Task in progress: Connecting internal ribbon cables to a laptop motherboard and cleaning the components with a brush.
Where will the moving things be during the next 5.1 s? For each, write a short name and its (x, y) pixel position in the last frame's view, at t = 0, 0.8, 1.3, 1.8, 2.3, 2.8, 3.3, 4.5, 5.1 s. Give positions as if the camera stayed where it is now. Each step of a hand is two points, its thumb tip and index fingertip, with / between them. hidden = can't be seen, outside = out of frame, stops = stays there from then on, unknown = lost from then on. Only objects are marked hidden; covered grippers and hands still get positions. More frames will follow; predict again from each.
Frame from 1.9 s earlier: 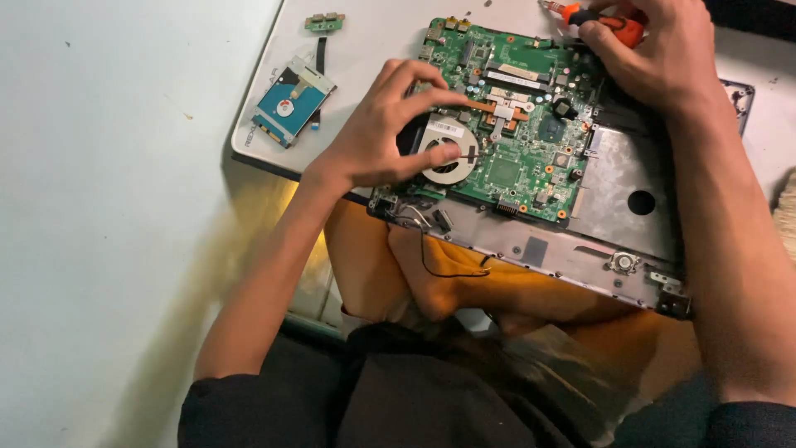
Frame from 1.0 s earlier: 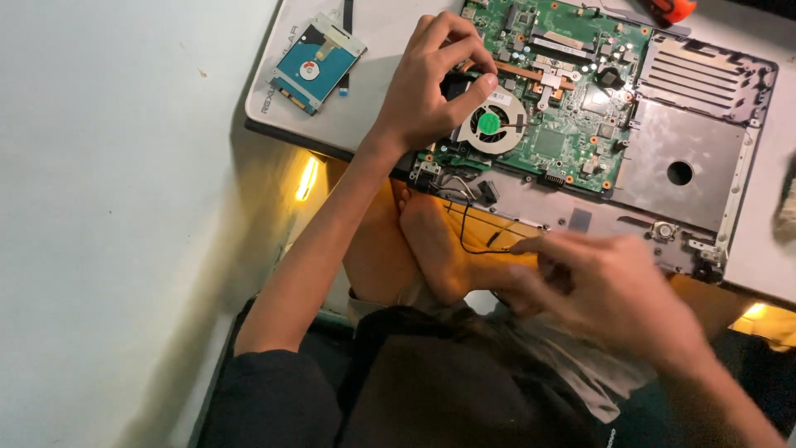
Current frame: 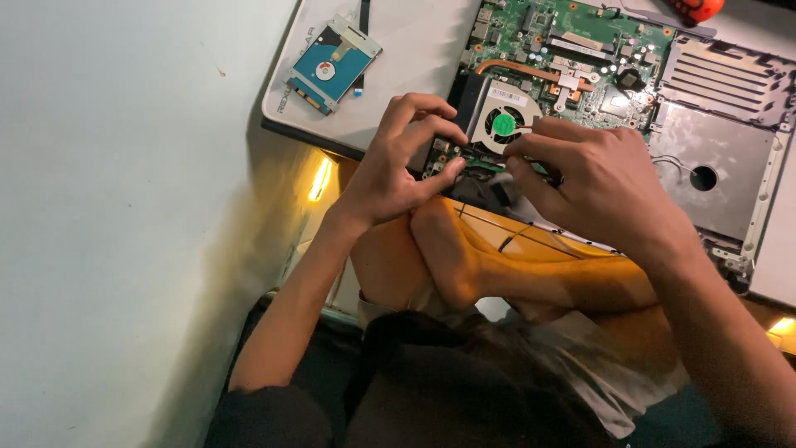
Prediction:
thin black antenna cable: (512, 154) (633, 142) (635, 148) (654, 198) (651, 196) (635, 160) (629, 172) (632, 217) (648, 224)
left hand: (460, 168)/(461, 147) (451, 171)/(456, 161) (457, 176)/(465, 158) (465, 173)/(471, 158) (466, 162)/(488, 137) (469, 161)/(471, 149) (448, 163)/(473, 130) (464, 148)/(470, 139) (459, 163)/(466, 152)
right hand: (517, 162)/(518, 162) (512, 172)/(501, 165) (514, 182)/(503, 171) (515, 175)/(527, 173) (514, 165)/(521, 167) (518, 182)/(524, 194) (508, 187)/(505, 184) (517, 184)/(504, 159) (525, 193)/(506, 166)

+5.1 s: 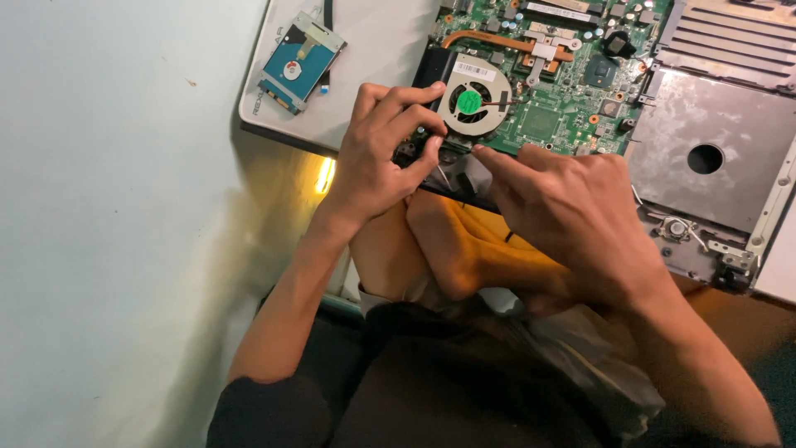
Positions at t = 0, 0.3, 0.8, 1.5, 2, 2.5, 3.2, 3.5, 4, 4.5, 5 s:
thin black antenna cable: (636, 197) (493, 143) (496, 147) (517, 150) (537, 133) (542, 117) (543, 135) (548, 128) (538, 140) (536, 121) (540, 121)
left hand: (436, 145)/(440, 133) (440, 134)/(448, 122) (435, 132)/(450, 105) (457, 133)/(463, 112) (455, 135)/(460, 110) (451, 130)/(457, 117) (471, 136)/(466, 97) (465, 142)/(460, 115) (475, 136)/(462, 118) (486, 143)/(467, 97) (487, 134)/(471, 100)
right hand: (503, 171)/(483, 145) (516, 152)/(509, 144) (512, 155)/(519, 161) (513, 145)/(524, 145) (514, 136)/(543, 137) (525, 122)/(545, 120) (525, 141)/(538, 135) (522, 130)/(536, 123) (525, 140)/(534, 139) (520, 143)/(558, 145) (524, 126)/(540, 123)

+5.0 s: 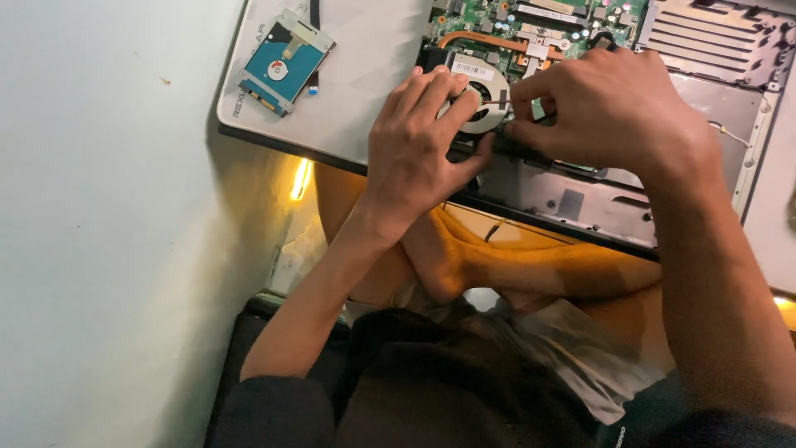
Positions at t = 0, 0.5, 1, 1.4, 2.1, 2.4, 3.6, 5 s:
thin black antenna cable: (537, 119) (505, 125) (538, 107) (532, 141) (519, 150) (517, 139) (535, 107) (555, 65)
left hand: (488, 133)/(474, 99) (487, 124)/(472, 92) (477, 125)/(468, 100) (458, 146)/(474, 128) (458, 172)/(483, 154) (458, 168)/(481, 147) (459, 163)/(474, 134) (500, 121)/(488, 41)
right hand: (521, 125)/(537, 122) (523, 115)/(519, 103) (516, 117)/(519, 100) (534, 151)/(521, 139) (543, 142)/(519, 142) (529, 123)/(513, 122) (508, 104)/(535, 106) (545, 75)/(544, 69)

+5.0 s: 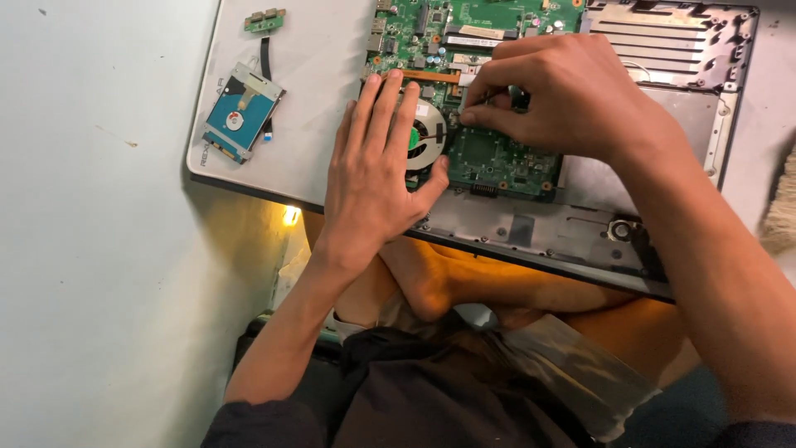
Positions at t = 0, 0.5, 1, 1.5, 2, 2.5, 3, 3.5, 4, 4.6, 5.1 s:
thin black antenna cable: (488, 100) (458, 103) (453, 100) (434, 78) (432, 82) (433, 81) (436, 84) (438, 88) (448, 60) (428, 61) (442, 68)
left hand: (440, 158)/(413, 83) (445, 159)/(416, 93) (451, 170)/(423, 98) (424, 71)/(433, 60) (411, 70)/(422, 57) (405, 87)/(414, 72) (415, 86)/(414, 84) (435, 130)/(416, 97) (427, 112)/(424, 102) (421, 105)/(404, 101) (421, 106)/(394, 104)
right hand: (478, 110)/(477, 104) (467, 101)/(466, 94) (462, 107)/(476, 109) (457, 100)/(452, 102) (443, 99)/(472, 96) (465, 97)/(457, 93) (449, 99)/(452, 84) (434, 92)/(455, 68) (492, 57)/(478, 38) (441, 153)/(462, 132) (443, 157)/(450, 127)

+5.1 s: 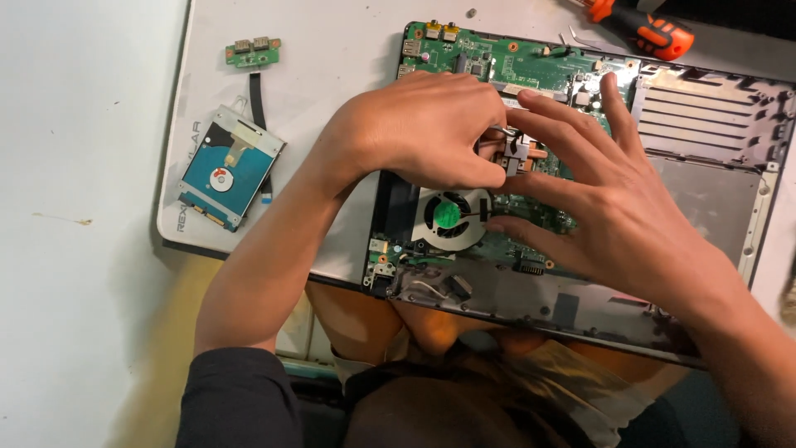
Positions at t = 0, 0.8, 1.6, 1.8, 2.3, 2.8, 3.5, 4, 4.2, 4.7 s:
thin black antenna cable: (505, 131) (508, 129) (495, 131) (505, 134) (488, 133) (492, 132) (476, 127) (483, 125) (477, 119) (480, 196)
left hand: (479, 175)/(444, 166) (478, 197)/(482, 182) (467, 198)/(475, 186) (476, 202)/(481, 186) (460, 181)/(454, 179) (464, 199)/(471, 186) (459, 190)/(472, 183) (459, 178)/(475, 174) (463, 176)/(477, 174) (455, 181)/(460, 188)
right hand: (501, 232)/(509, 197) (486, 255)/(494, 202) (487, 253)/(501, 201) (488, 252)/(498, 202) (492, 249)/(497, 209) (505, 204)/(500, 194) (527, 230)/(526, 218) (518, 219)/(505, 211) (516, 221)/(492, 203) (559, 153)/(563, 152)

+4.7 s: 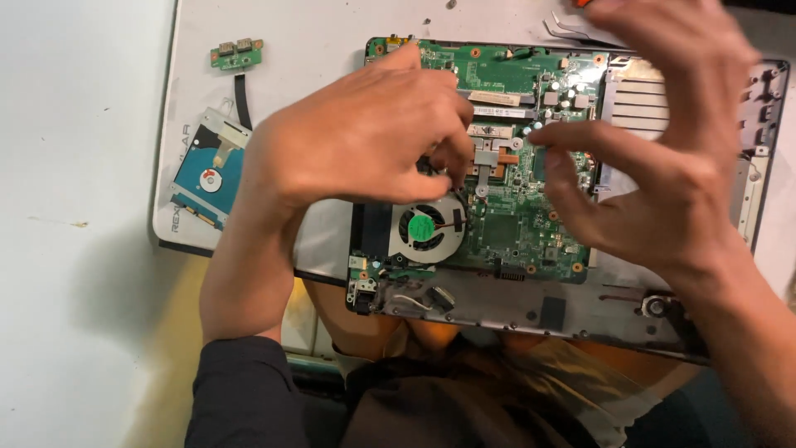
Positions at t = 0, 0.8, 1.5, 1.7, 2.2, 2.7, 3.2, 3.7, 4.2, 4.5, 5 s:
thin black antenna cable: (461, 190) (456, 193) (455, 185) (453, 191) (453, 190) (454, 153) (467, 131) (510, 138) (478, 171) (471, 171) (498, 113)
left hand: (435, 176)/(442, 182) (431, 184)/(434, 186) (441, 160)/(443, 165) (430, 165)/(427, 178) (428, 176)/(440, 186) (449, 166)/(454, 171) (482, 159)/(500, 151) (508, 108)/(509, 98) (485, 254)/(458, 187) (487, 252)/(452, 187) (490, 254)/(454, 199)
right hand: (542, 143)/(546, 142) (507, 238)/(464, 202) (485, 240)/(471, 202) (479, 259)/(462, 200) (498, 264)/(464, 201) (518, 247)/(475, 194) (513, 202)/(516, 193) (503, 201)/(499, 189) (498, 183)/(489, 192) (521, 175)/(517, 191) (532, 191)/(462, 179)

